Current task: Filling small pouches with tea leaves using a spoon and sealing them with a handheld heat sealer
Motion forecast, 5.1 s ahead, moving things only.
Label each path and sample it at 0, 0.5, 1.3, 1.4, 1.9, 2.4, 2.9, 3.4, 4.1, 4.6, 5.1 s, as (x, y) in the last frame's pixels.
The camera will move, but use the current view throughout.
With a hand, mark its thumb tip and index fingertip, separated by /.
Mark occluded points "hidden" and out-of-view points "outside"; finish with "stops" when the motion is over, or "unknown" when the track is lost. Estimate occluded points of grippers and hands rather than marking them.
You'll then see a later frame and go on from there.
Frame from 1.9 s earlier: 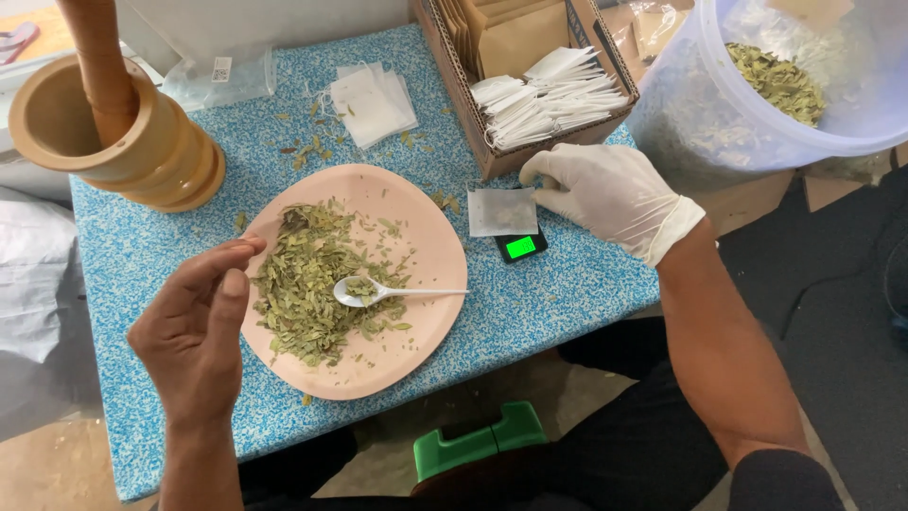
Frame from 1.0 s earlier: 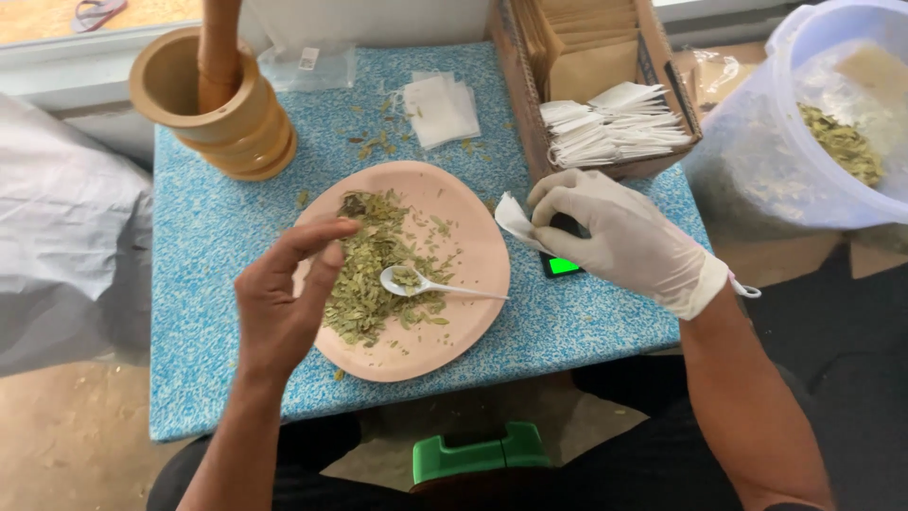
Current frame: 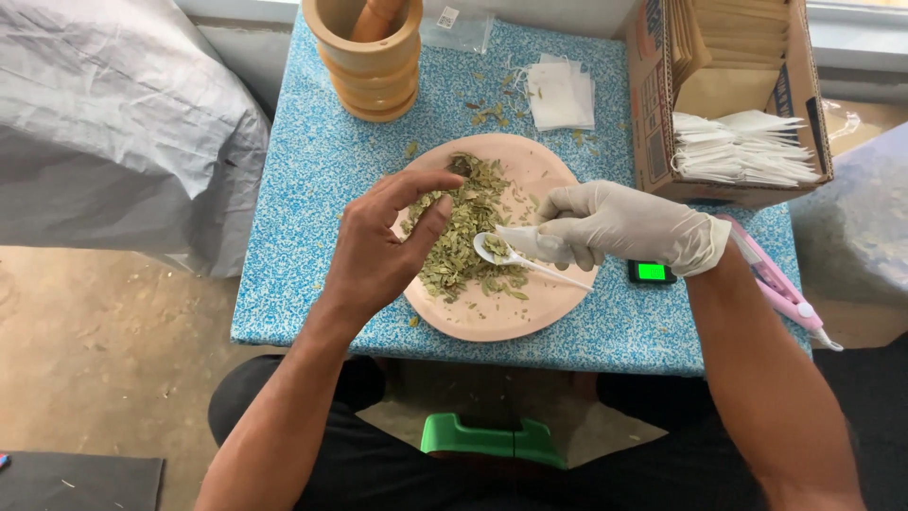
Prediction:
white tea pouch with string: (526, 243) (529, 239) (604, 219) (646, 217) (666, 239) (666, 239) (665, 240) (655, 237) (557, 226) (555, 243) (502, 219)
left hand: (446, 200)/(463, 177) (449, 203)/(464, 181) (495, 221)/(494, 193) (475, 206)/(475, 173) (454, 191)/(453, 158) (453, 190)/(455, 161) (457, 195)/(461, 166) (466, 202)/(470, 177) (514, 239)/(512, 231) (552, 284)/(545, 205) (496, 219)/(505, 202)
right hand: (546, 246)/(538, 245) (544, 239)/(534, 239) (628, 230)/(628, 216) (674, 230)/(678, 220) (754, 205)/(745, 190) (746, 209)/(730, 200) (695, 232)/(681, 217) (675, 237)/(672, 234) (604, 209)/(572, 174) (559, 236)/(552, 228) (752, 266)/(802, 246)

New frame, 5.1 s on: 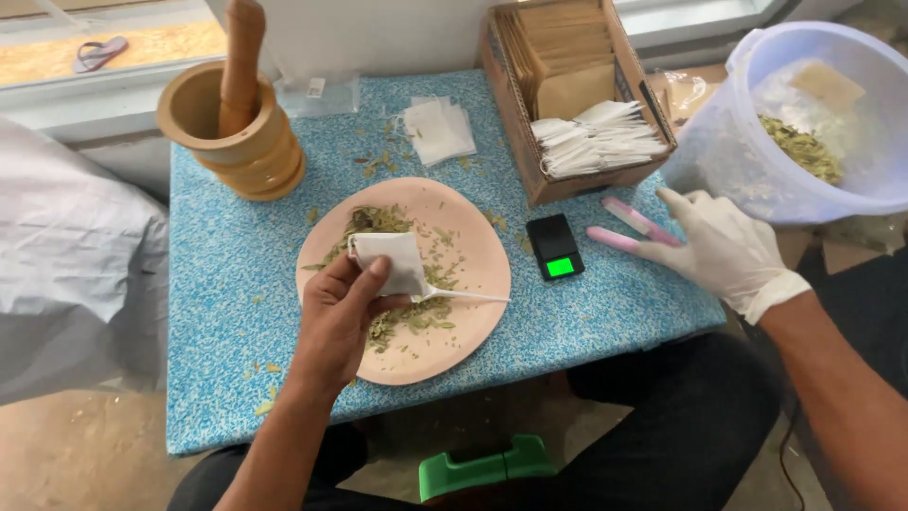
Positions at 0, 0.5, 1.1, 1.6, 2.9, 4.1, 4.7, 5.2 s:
white tea pouch with string: (389, 264) (407, 261) (406, 271) (416, 265) (415, 270) (414, 311) (411, 287) (415, 267)
pink handheld heat sealer: (647, 237) (632, 245) (442, 252) (453, 246) (446, 246) (447, 286) (439, 255) (444, 240)
left hand: (384, 265)/(393, 246) (350, 250)/(393, 225) (344, 257)/(386, 216) (382, 262)/(418, 231) (412, 276)/(414, 231) (375, 256)/(384, 234) (381, 278)/(407, 259) (405, 268)/(408, 254)
right hand: (631, 239)/(669, 209) (636, 264)/(626, 240) (457, 272)/(440, 236) (460, 263)/(447, 235) (458, 267)/(440, 231) (453, 303)/(436, 280) (450, 277)/(428, 261) (451, 258)/(435, 230)

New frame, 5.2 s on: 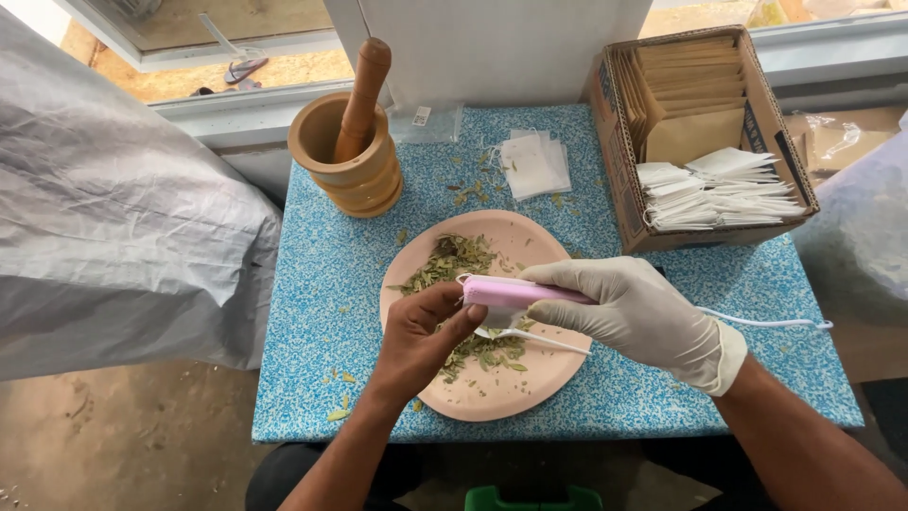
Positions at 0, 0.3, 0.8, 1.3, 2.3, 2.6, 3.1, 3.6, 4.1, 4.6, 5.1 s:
white tea pouch with string: (495, 312) (493, 314) (491, 314) (489, 314) (486, 315) (487, 315) (489, 315) (490, 315) (490, 315) (491, 319) (506, 328)
pink handheld heat sealer: (531, 294) (527, 293) (524, 293) (516, 293) (515, 295) (516, 295) (518, 296) (520, 298) (520, 298) (522, 301) (543, 316)
left hand: (484, 311)/(489, 295) (491, 309)/(495, 296) (487, 309)/(493, 297) (491, 311)/(493, 297) (503, 308)/(499, 308) (503, 310)/(496, 309) (501, 315)/(493, 318) (502, 318)/(494, 314) (501, 319)/(498, 311) (499, 321)/(497, 311) (509, 336)/(514, 317)
right hand: (533, 307)/(519, 274) (532, 308)/(515, 269) (531, 302)/(516, 265) (523, 306)/(509, 268) (522, 308)/(510, 268) (524, 313)/(511, 274) (524, 313)/(513, 275) (524, 313)/(513, 277) (522, 313)/(511, 278) (523, 315)/(509, 282) (549, 336)/(527, 294)

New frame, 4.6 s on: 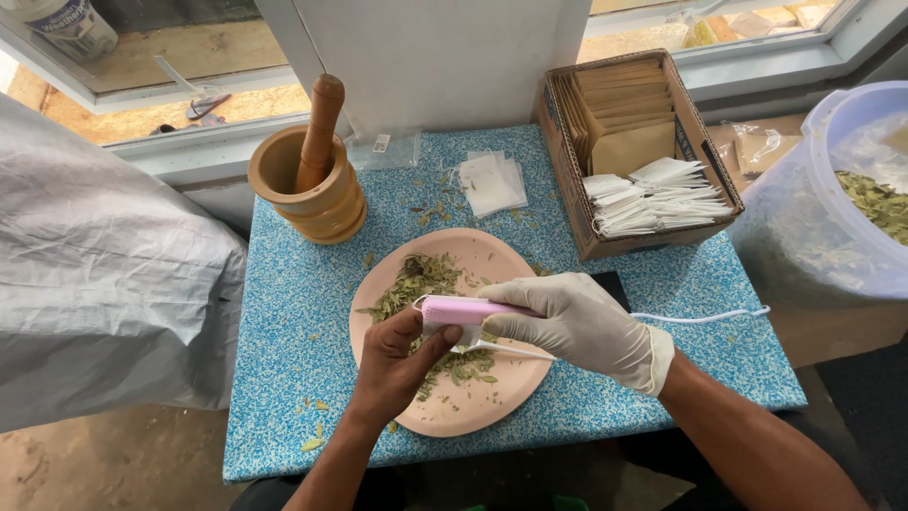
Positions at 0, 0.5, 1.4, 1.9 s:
white tea pouch with string: (454, 332) (469, 340) (419, 294) (435, 304)
pink handheld heat sealer: (481, 312) (499, 324) (696, 294) (689, 298)
left hand: (462, 333)/(460, 324) (471, 347)/(477, 329) (423, 304)/(428, 299) (436, 320)/(446, 307)
right hand: (482, 326)/(468, 296) (505, 343)/(485, 305) (685, 319)/(702, 278) (684, 330)/(701, 272)

